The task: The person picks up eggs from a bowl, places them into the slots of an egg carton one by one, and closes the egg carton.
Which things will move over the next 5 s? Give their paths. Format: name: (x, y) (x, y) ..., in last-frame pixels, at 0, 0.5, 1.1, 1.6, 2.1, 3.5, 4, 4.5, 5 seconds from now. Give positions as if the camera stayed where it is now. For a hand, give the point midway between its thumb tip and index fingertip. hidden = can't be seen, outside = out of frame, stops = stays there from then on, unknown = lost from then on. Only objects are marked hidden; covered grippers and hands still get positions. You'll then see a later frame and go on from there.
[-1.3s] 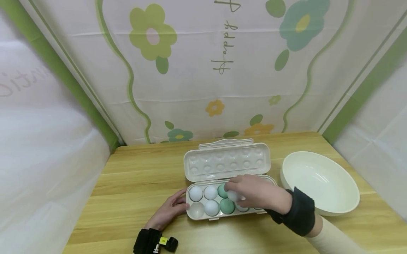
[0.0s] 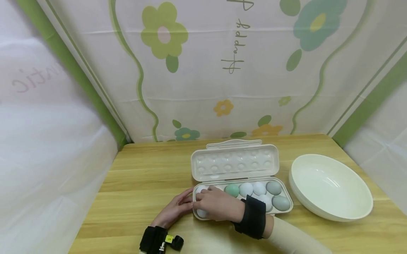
right hand: (200, 215) (198, 211) (219, 193) (241, 168) (262, 158) (286, 160) (284, 158) (279, 153) (269, 152)

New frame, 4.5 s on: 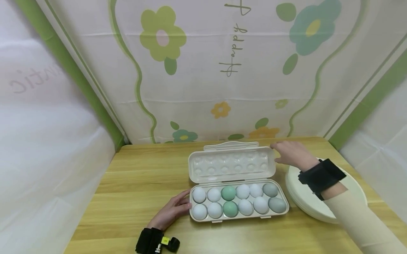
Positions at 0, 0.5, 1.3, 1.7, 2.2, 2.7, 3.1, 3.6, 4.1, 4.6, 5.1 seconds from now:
white plastic egg carton: (236, 183) (236, 182) (237, 184) (237, 187) (238, 190) (238, 192) (238, 196) stops
right hand: (276, 155) (265, 154) (267, 158) (270, 161) (275, 165) (279, 171) (281, 178) (283, 186) (284, 196) (285, 204) (284, 208)

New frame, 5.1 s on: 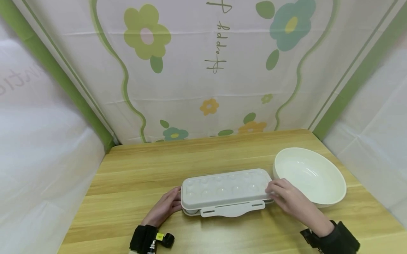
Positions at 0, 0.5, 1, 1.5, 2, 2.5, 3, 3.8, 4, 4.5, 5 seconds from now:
left hand: (180, 189) (184, 192) (185, 194) (186, 190) (194, 193) (200, 193) (204, 194) (211, 202) stops

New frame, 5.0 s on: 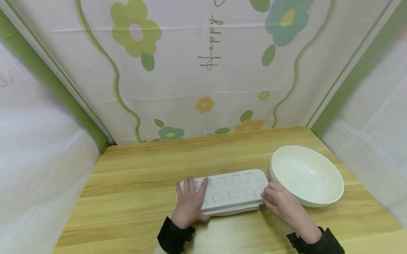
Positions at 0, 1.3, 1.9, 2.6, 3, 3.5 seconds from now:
right hand: (265, 203) (242, 201) (248, 200) (252, 200) stops

